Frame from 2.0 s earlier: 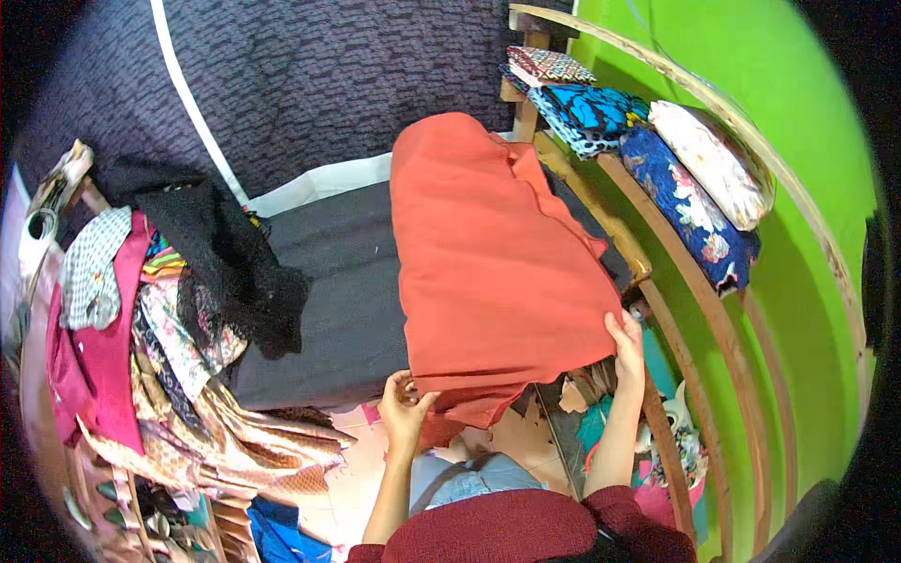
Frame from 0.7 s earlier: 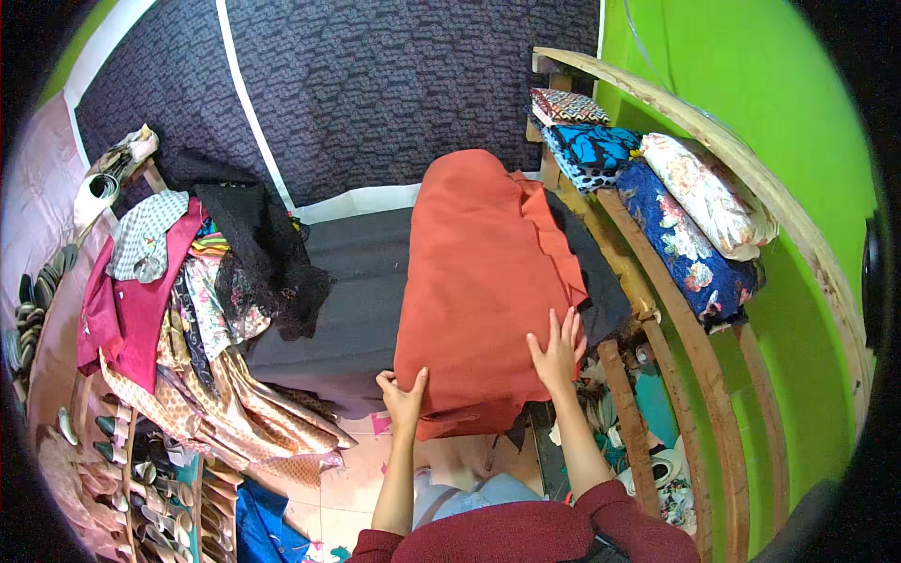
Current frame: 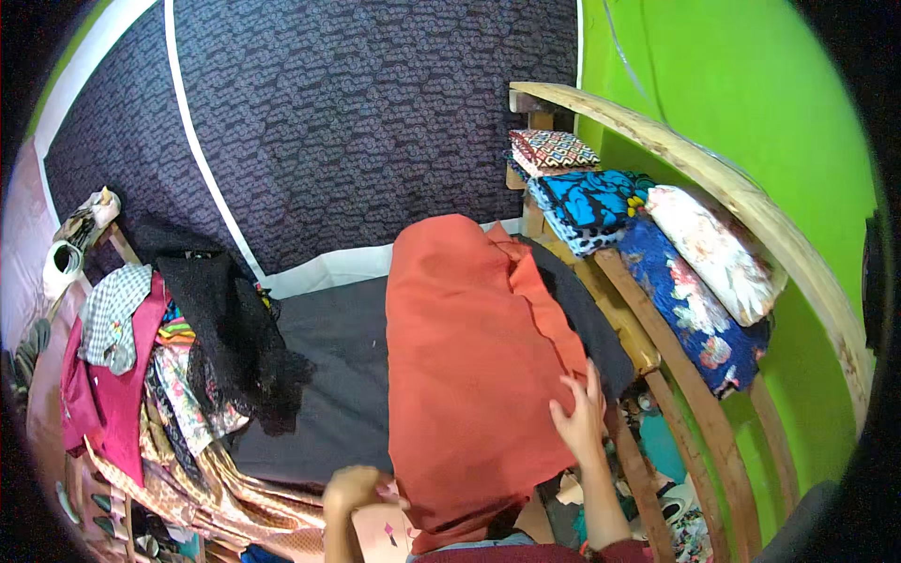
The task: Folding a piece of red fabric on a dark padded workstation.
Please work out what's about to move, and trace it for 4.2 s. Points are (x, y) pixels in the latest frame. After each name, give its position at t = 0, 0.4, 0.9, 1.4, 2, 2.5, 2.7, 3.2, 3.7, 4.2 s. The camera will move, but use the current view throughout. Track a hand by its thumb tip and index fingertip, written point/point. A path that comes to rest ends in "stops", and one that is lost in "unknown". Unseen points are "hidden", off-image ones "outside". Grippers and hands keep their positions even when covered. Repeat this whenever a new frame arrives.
red fabric: (476, 377) (468, 353) (468, 332) (463, 337) (462, 335) (470, 340) (470, 340) (471, 336) (472, 330) (474, 340)
left hand: (409, 489)/(391, 472) (393, 242)/(394, 238) (414, 241)/(401, 259) (405, 245)/(400, 262) (409, 249)/(402, 261) (459, 291)/(440, 265) (464, 293)/(443, 264) (457, 264)/(443, 252) (461, 227)/(464, 236) (475, 244)/(473, 252)
right hand: (552, 401)/(564, 377) (480, 227)/(481, 230) (474, 225)/(494, 239) (475, 224)/(498, 233) (510, 226)/(508, 227) (471, 275)/(466, 259) (465, 269)/(469, 252) (487, 257)/(505, 232) (492, 251)/(507, 239) (502, 265)/(515, 263)

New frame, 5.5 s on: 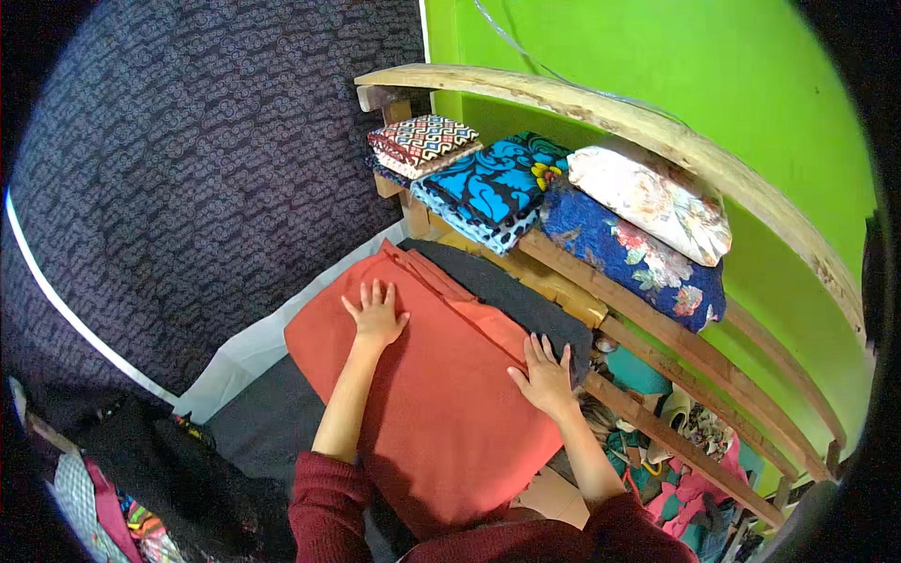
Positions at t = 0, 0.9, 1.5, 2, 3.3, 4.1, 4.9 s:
red fabric: (439, 387) (446, 397) (444, 393) (450, 384) (445, 406) (445, 406) (459, 429)
left hand: (416, 317)/(400, 285) (449, 320)/(451, 312) (460, 310)/(455, 306) (468, 315)/(457, 303) (441, 486)/(408, 477) (412, 528)/(422, 498) (410, 485)/(401, 468)
right hand: (515, 368)/(532, 339) (492, 372)/(501, 362) (502, 357)/(509, 350) (527, 379)/(530, 370) (519, 408)/(513, 380) (566, 391)/(534, 393) (544, 364)/(529, 362)

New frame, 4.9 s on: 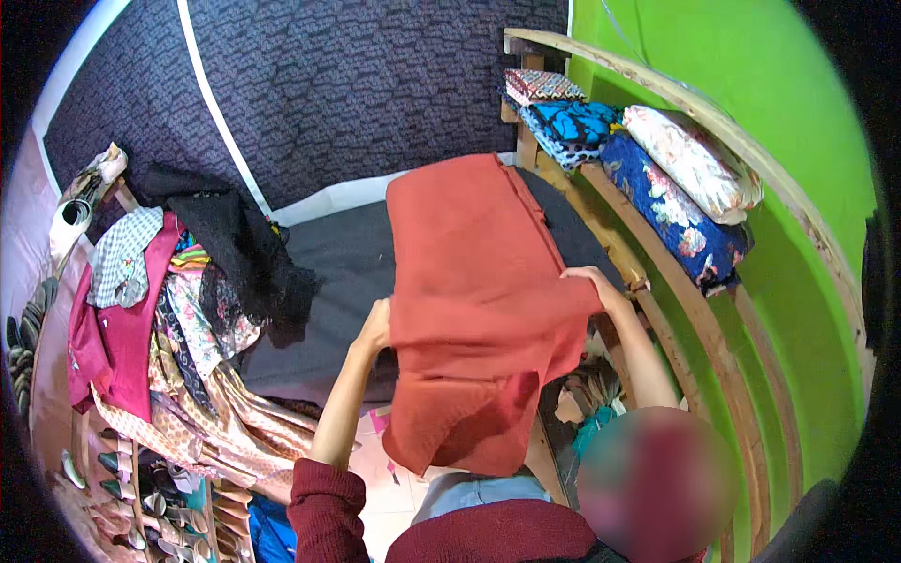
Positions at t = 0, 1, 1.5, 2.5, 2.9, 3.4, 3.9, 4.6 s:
red fabric: (479, 307) (475, 264) (476, 252) (473, 251) (473, 245) (472, 268) stops
left hand: (415, 319)/(417, 306) (409, 280)/(418, 262) (420, 215)/(408, 233) (388, 268)/(389, 277) (398, 286)/(394, 292) (396, 322)/(386, 323) (392, 261)/(377, 269) (397, 262)/(387, 270)
right hand: (570, 283)/(559, 276) (560, 281)/(549, 265) (545, 238)/(555, 241) (556, 229)/(565, 237) (574, 255)/(570, 259) (577, 293)/(580, 281) (551, 248)/(555, 245) (546, 244)/(548, 243)

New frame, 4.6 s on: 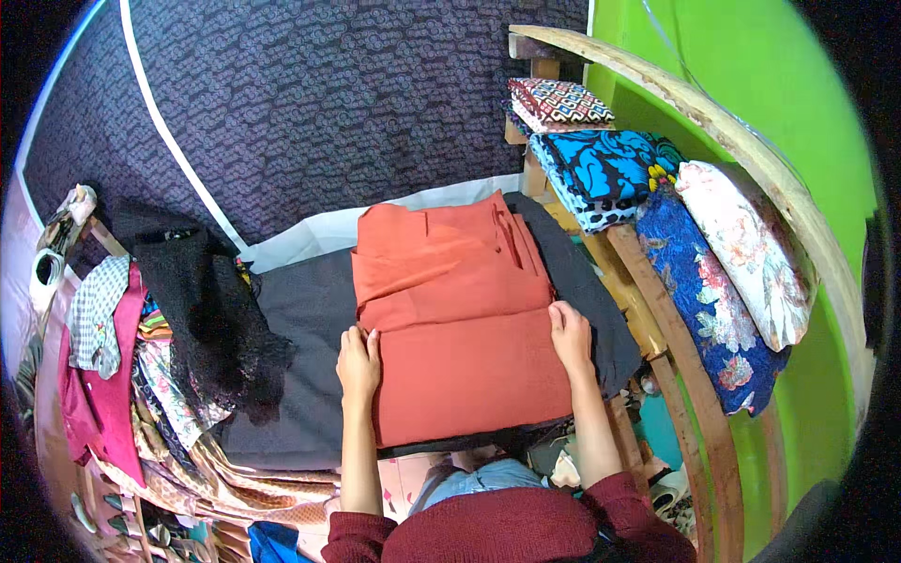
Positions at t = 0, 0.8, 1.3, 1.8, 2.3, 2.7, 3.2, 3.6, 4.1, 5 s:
red fabric: (459, 321) (464, 322) (464, 322) (464, 322) (464, 322) (464, 322) (462, 317) (451, 379) (446, 297) (446, 319)
left hand: (375, 333)/(364, 340) (402, 284)/(383, 256) (403, 252)/(387, 229) (423, 250)/(405, 236) (402, 330)/(391, 267) (418, 459)/(424, 396) (374, 426)/(382, 406) (345, 487)/(338, 475) (330, 250)/(322, 254) (356, 255)/(355, 266)
right hand: (552, 309)/(554, 305) (428, 302)/(424, 270) (455, 257)/(468, 228) (452, 238)/(465, 216) (467, 311)/(465, 262) (512, 427)/(475, 385) (564, 398)/(537, 364) (588, 455)/(564, 435) (536, 225)/(556, 208) (511, 246)/(521, 253)

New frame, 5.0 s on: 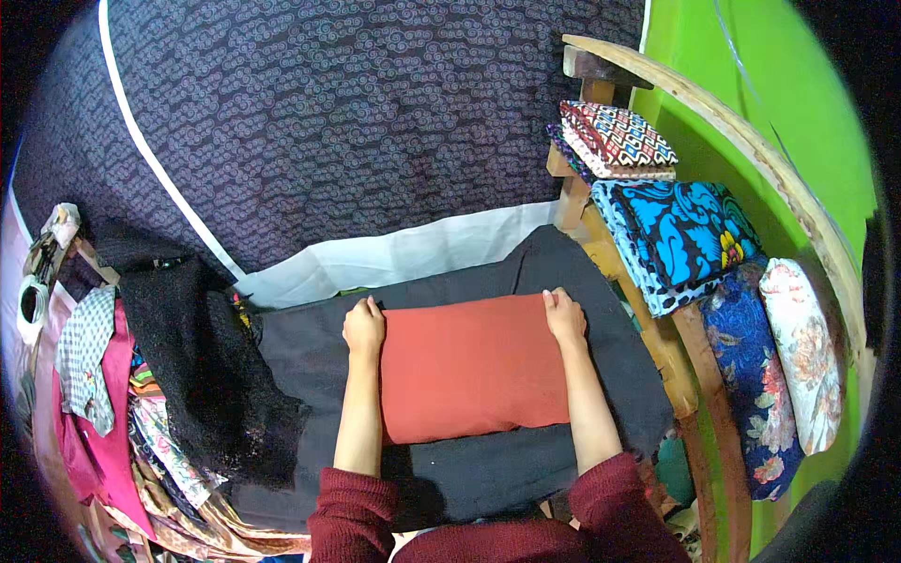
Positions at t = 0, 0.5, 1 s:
left hand: (371, 298)/(370, 309) (404, 329)/(386, 306) (434, 389)/(412, 354)
right hand: (547, 291)/(556, 297) (528, 299)/(540, 279) (532, 364)/(542, 333)

